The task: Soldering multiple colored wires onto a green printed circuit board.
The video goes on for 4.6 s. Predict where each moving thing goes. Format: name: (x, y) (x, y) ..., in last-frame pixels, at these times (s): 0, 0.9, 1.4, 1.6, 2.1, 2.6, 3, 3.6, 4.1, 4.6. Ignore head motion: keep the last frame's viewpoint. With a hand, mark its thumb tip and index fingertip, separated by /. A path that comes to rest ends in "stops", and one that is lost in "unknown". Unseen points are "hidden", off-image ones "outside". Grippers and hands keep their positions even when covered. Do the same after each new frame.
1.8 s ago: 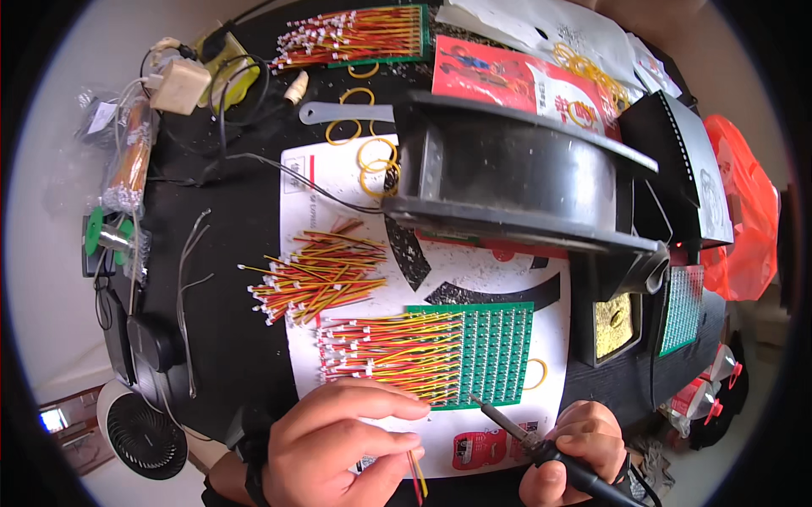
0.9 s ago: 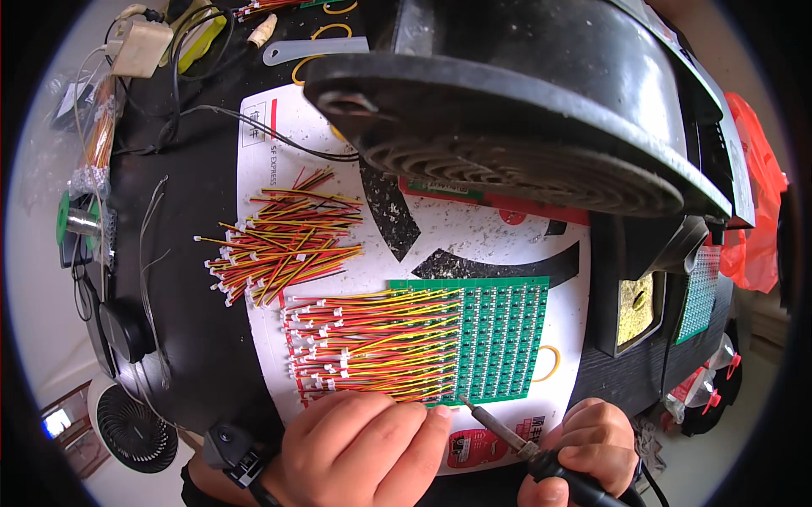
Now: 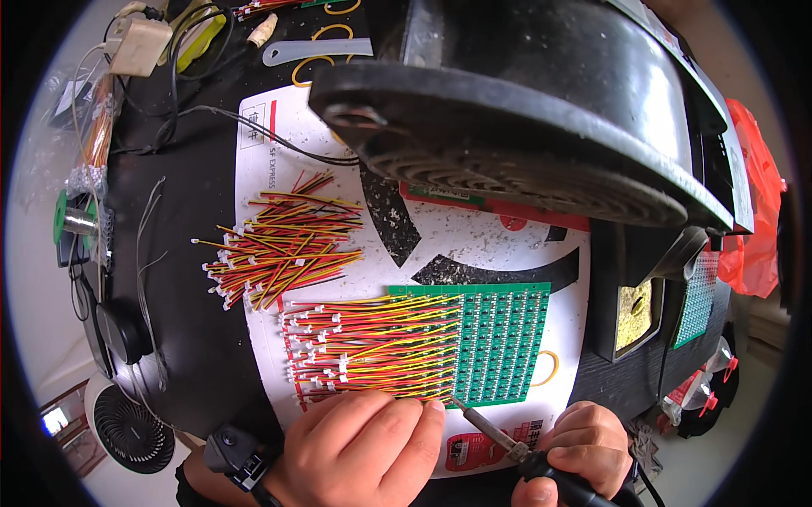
black soldering iron: (533, 464) (535, 465) (533, 464) (542, 468) (533, 466) (531, 466) (550, 476) (706, 360) (681, 343) (687, 366)
green circuit board with wires: (466, 346) (466, 346) (466, 346) (466, 346) (466, 346) (466, 346) (466, 346) (466, 346) (457, 361) (464, 386)
left hand: (422, 427)/(429, 408) (422, 428)/(428, 416) (423, 430)/(427, 413) (425, 427)/(427, 414) (421, 425)/(426, 412) (423, 427)/(427, 413) (422, 420)/(435, 411) (414, 426)/(429, 412) (434, 419)/(442, 364) (332, 351)/(306, 314)
right hand: (526, 483)/(558, 454) (516, 483)/(550, 454) (530, 484)/(559, 454) (522, 482)/(563, 455) (517, 479)/(552, 454) (528, 480)/(557, 455) (550, 495)/(586, 463) (666, 376)/(715, 359) (645, 373)/(701, 357) (638, 407)/(699, 393)

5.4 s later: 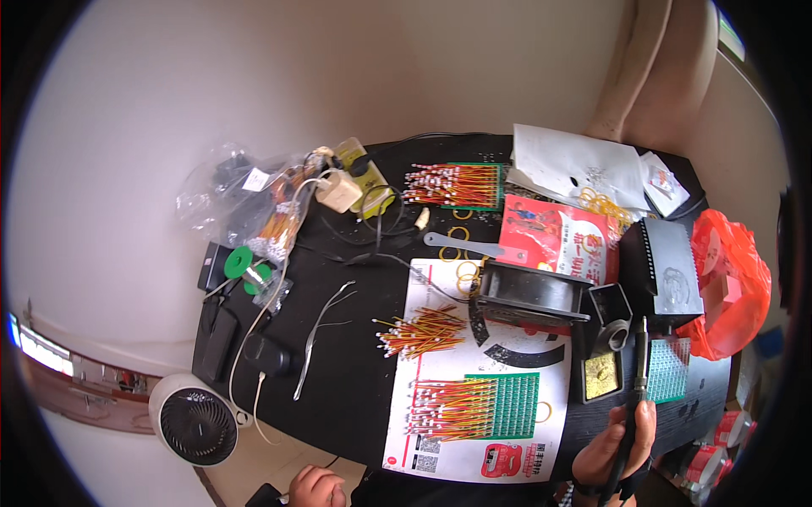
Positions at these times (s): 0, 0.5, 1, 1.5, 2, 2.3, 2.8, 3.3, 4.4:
black soldering iron: (638, 398) (631, 399) (623, 398) (627, 391) (634, 388) (629, 384) (625, 380) (616, 397) (617, 401)
left hand: (340, 487)/(340, 481) (369, 503)/(369, 483) (360, 485)/(359, 475) (364, 469)/(363, 452) (342, 460)/(345, 449) (365, 455)/(374, 449) (401, 457)/(410, 440) (382, 447)/(387, 431) (366, 350)/(364, 326)
right hand: (617, 433)/(645, 405) (607, 435)/(630, 408) (606, 431)/(629, 402) (613, 424)/(638, 396) (619, 415)/(640, 385) (618, 414)/(639, 384) (617, 405)/(636, 375) (600, 436)/(624, 401) (603, 436)/(627, 404)

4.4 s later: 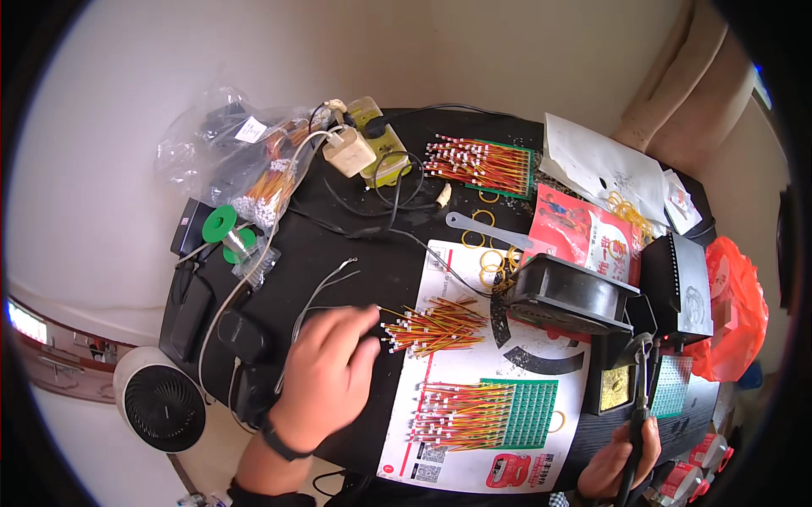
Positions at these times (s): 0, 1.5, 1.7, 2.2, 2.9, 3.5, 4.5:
black soldering iron: (639, 416) (595, 459) (594, 458) (565, 451) (552, 446) (551, 446) (544, 443)
green circuit board with wires: (514, 413) (501, 425) stops
red-yellow-black wire with white connector: (401, 317) (492, 451) (481, 476) (499, 412) (494, 405) (495, 407) (481, 406)
left hand: (370, 345)/(371, 316) (480, 445)/(483, 437) (471, 456)/(490, 447) (479, 422)/(498, 408) stops
right hand: (624, 451)/(648, 419) (598, 481)/(613, 451) (598, 479)/(612, 449) (560, 464)/(579, 446) (546, 459)/(568, 438) stops

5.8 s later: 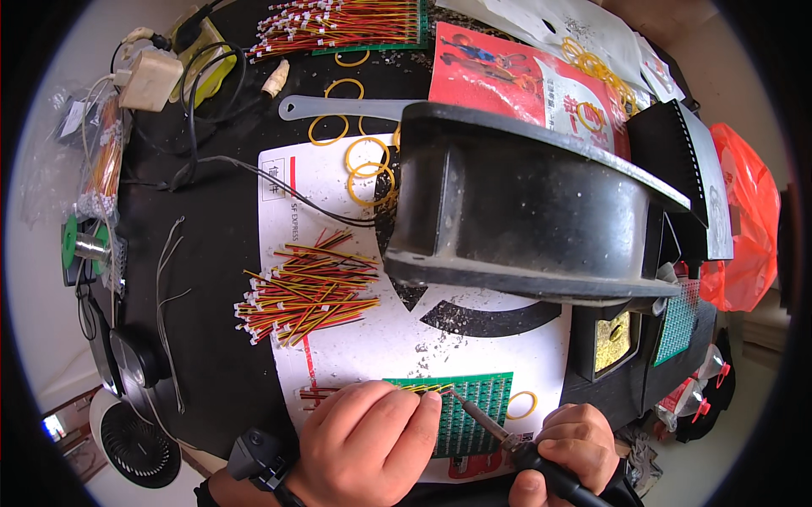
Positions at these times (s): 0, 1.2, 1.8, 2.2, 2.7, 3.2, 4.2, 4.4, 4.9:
black soldering iron: (525, 454) (545, 461) (547, 459) (549, 458) (542, 461) (551, 461) (552, 462) (556, 459) (541, 458)
red-yellow-black wire with white connector: (421, 389) (424, 385) (380, 394) stops
red-yellow-black wire with white connector: hidden hidden hidden (283, 332) (343, 382) (416, 429) (424, 439) (452, 428) (445, 408)
left hand: (415, 414)/(434, 397) (417, 415)/(434, 398) (284, 352)/(279, 348) (261, 357)/(258, 355) (248, 389)/(250, 372) (413, 442)/(410, 436) (420, 449)/(429, 431) (427, 421)/(444, 415) (413, 415)/(442, 401)
right hand: (523, 474)/(549, 447) (531, 488)/(567, 450) (548, 471)/(579, 446) (547, 476)/(582, 448) (541, 475)/(573, 453) (549, 476)/(582, 450) (547, 478)/(582, 448) (550, 477)/(583, 448) (540, 477)/(571, 447)

